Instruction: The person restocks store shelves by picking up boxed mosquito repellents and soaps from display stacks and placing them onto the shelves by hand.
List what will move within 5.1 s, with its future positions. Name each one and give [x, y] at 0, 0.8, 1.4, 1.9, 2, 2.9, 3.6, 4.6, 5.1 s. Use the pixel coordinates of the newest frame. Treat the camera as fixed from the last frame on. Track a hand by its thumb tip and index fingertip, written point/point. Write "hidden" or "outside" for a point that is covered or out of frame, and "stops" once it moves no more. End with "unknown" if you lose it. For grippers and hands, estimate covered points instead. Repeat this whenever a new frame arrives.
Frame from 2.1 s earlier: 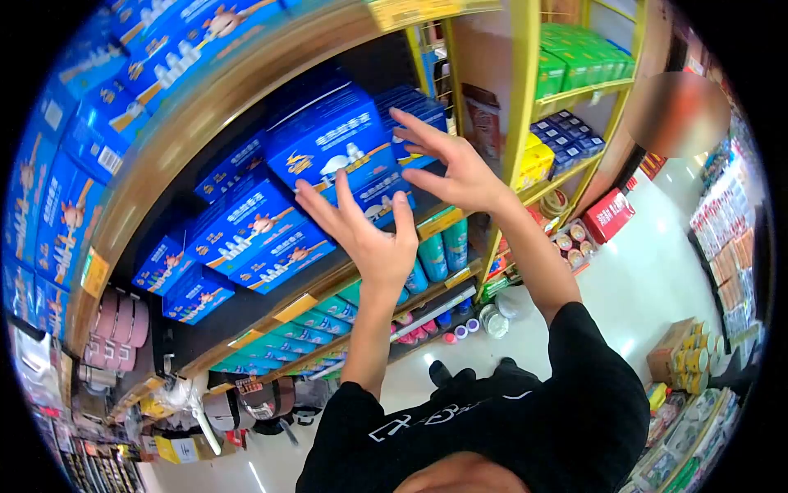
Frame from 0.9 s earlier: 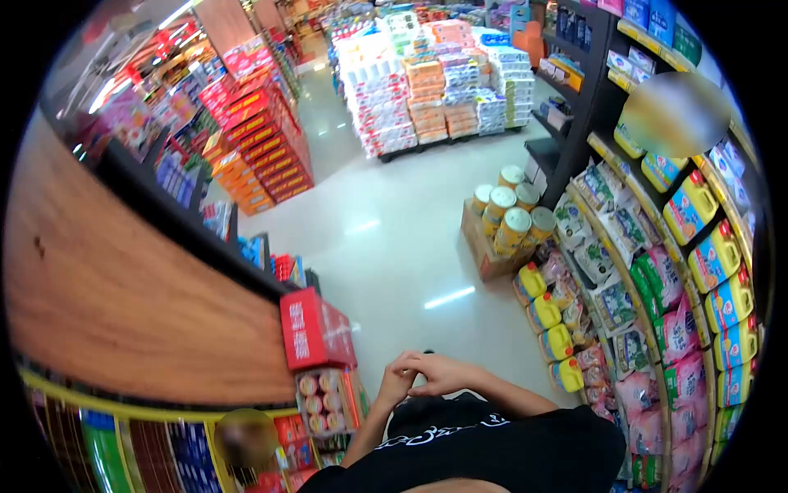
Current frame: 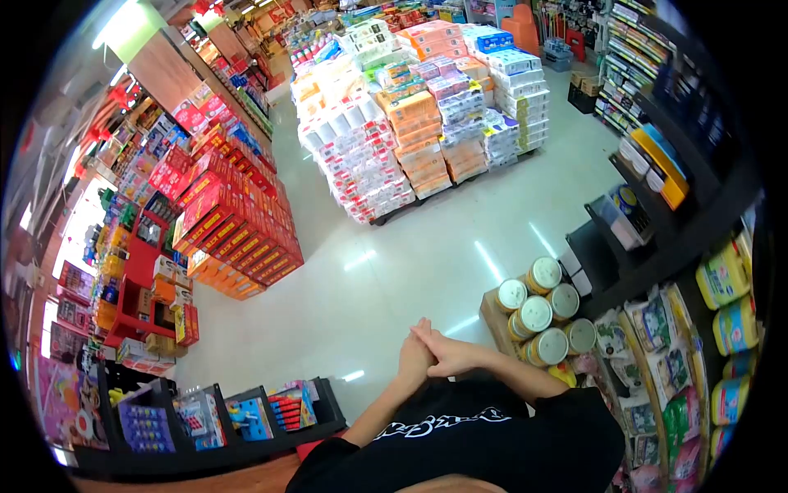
blue mosquito repellent liquid box: [489, 43] [489, 43] [489, 43] [489, 43] [489, 43] [487, 47] [477, 90] [436, 313] [408, 489]
left hand: [437, 343]/[432, 328] [452, 153]/[453, 153] [497, 90]/[499, 91] [511, 67]/[512, 66] [506, 56]/[504, 51] [494, 45]/[484, 41] [494, 89]/[488, 89] [456, 298]/[468, 324] [433, 469]/outside
right hand: [429, 373]/[414, 327] [441, 132]/[448, 130] [488, 78]/[492, 78] [505, 54]/[506, 52] [506, 50]/[509, 48] [498, 48]/[496, 46] [478, 83]/[472, 81] [420, 296]/[409, 303] [394, 472]/[383, 479]

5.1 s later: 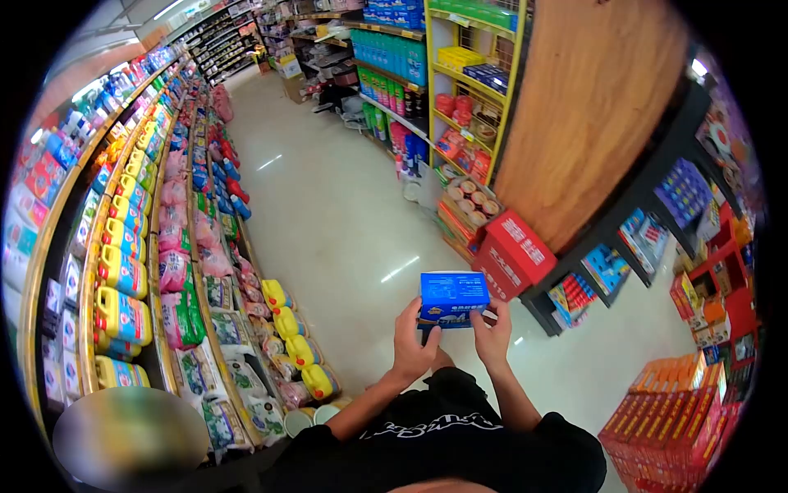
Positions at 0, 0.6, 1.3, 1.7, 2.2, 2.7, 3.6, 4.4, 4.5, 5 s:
blue mosquito repellent liquid box: [454, 298] [372, 132] [367, 51] [385, 29] [390, 20] [389, 22] [388, 26] [390, 28] [390, 29] [383, 32]
pair of flat blue repellent mat boxes: hidden [425, 17] [425, 17] [425, 17] [436, 23] [440, 27] [435, 24] [431, 25] [430, 26] [419, 19]
left hand: [437, 330]/[420, 300] [363, 154]/[349, 138] [356, 63]/[348, 53] [377, 39]/[368, 28] [382, 27]/[378, 18] [379, 26]/[381, 18] [379, 29]/[381, 23] [382, 31]/[384, 24] [381, 31]/[384, 25] [375, 34]/[378, 27]
right hand: [473, 312]/[482, 299] [388, 142]/[394, 135] [376, 61]/[380, 54] [396, 36]/[399, 31] [428, 18]/[443, 8] [429, 21]/[446, 13] [425, 19]/[442, 7] [418, 19]/[436, 12] [419, 20]/[435, 12] [411, 16]/[422, 4]

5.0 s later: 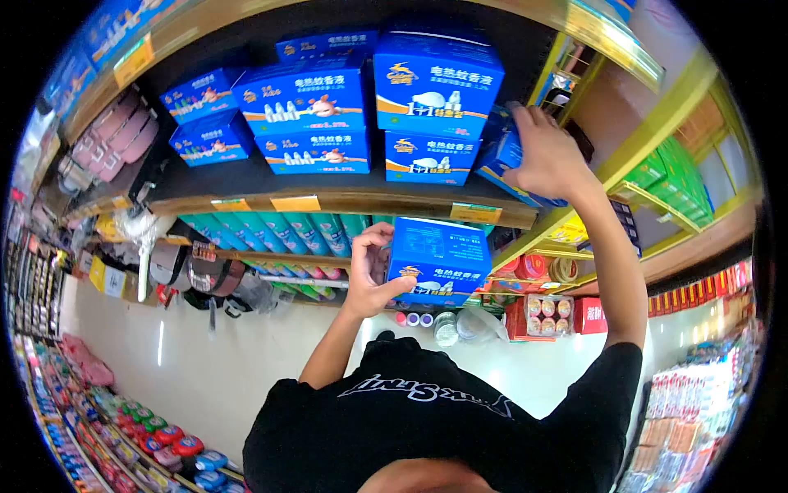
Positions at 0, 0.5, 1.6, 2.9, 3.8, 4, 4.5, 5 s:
blue mosquito repellent liquid box: [438, 260] [397, 296] [399, 303] [335, 340] [257, 304] [281, 294] [533, 226] [543, 153]
pair of flat blue repellent mat boxes: [517, 164] [410, 220] [217, 160] stops
small blue box with green and yellow circle: hidden [492, 135] [492, 135] [217, 232] [161, 159] stops
left hand: [415, 284]/[386, 240] [387, 315]/[369, 277] [387, 321]/[377, 285] [331, 356]/[316, 322] [253, 322]/[241, 289] [268, 312]/[254, 273] [500, 255]/[473, 215] [526, 205]/[503, 151]
right hand: [513, 168]/[517, 102] [433, 245]/[399, 156] [389, 181]/[405, 182] [235, 269]/[212, 205] [154, 216]/[141, 199] [235, 255]/[232, 213] [547, 270]/[572, 233] [556, 179]/[585, 152]

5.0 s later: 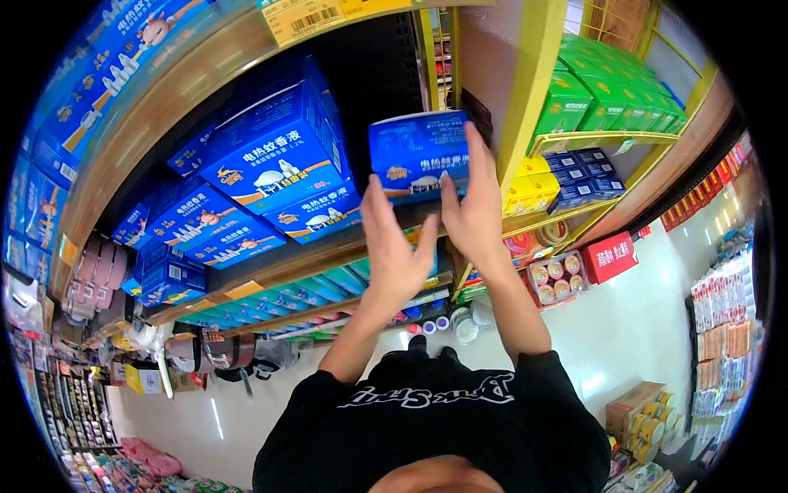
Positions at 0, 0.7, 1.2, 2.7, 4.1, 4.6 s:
blue mosquito repellent liquid box: [421, 155] [379, 112] hidden hidden hidden hidden
left hand: [430, 219]/[375, 177] [444, 215]/[405, 168] [637, 347]/[643, 302] [749, 342]/[747, 338] unknown
right hand: [452, 175]/[470, 127] [411, 126]/[407, 82] [605, 333]/[631, 298] [748, 333]/[746, 331] unknown

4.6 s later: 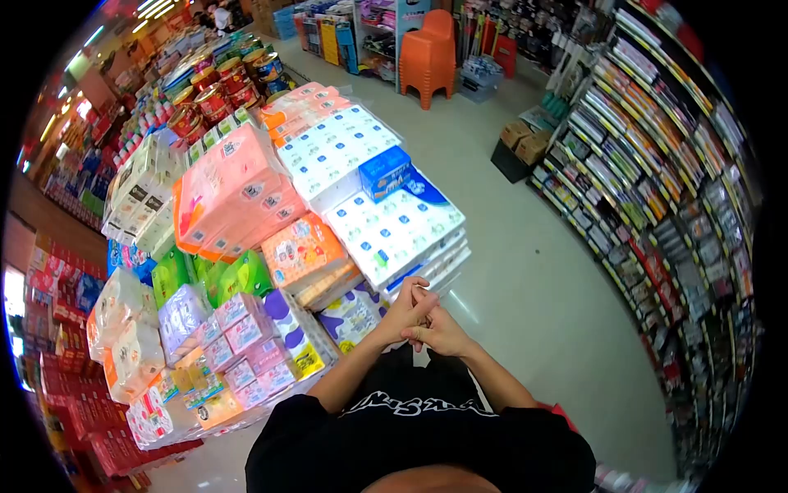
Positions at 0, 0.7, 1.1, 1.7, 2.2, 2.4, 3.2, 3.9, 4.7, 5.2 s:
blue mosquito repellent liquid box: [385, 173] [387, 168] [347, 295] outside outside outside hidden hidden hidden hidden
left hand: [434, 298]/[426, 285] [398, 191]/[365, 187] [384, 308]/[342, 325] outside outside outside unknown
right hand: [402, 333]/[400, 302] [400, 178]/[400, 159] [366, 285]/[348, 263] outside outside outside unknown

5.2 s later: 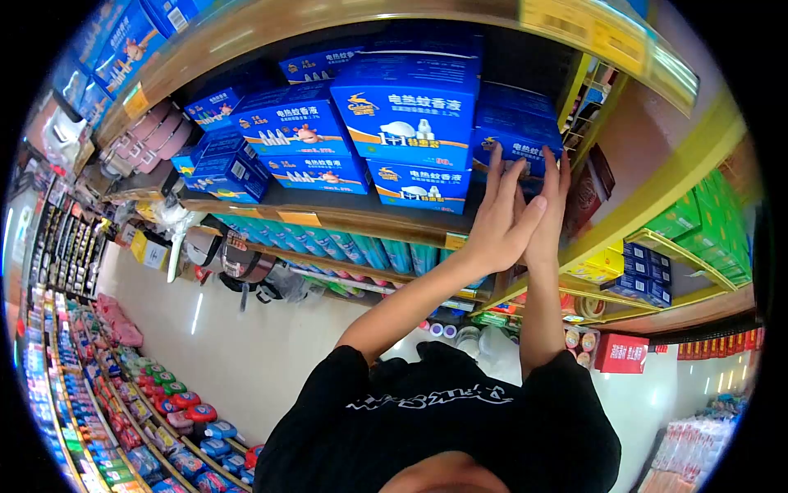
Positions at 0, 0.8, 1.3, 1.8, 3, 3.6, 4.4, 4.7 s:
pair of flat blue repellent mat boxes: [233, 171] [233, 171] [227, 170] [264, 208] [520, 193] [509, 198] stops
small blue box with green and yellow circle: [190, 165] [190, 165] [190, 165] [190, 165] [190, 165] [190, 165] [191, 168] [196, 191]
left hand: [540, 204]/[519, 158] [201, 196]/[184, 177] [214, 194]/[200, 164] [257, 246]/[222, 197] [497, 221]/[486, 184] [291, 218]/[266, 206] [182, 186]/[177, 173] [182, 213]/[152, 189]
right hand: [520, 183]/[548, 149] [230, 213]/[245, 171] [227, 195]/[244, 158] [267, 243]/[292, 194] [530, 227]/[559, 195] [438, 249]/[474, 224] [186, 190]/[212, 152] [211, 208]/[234, 168]

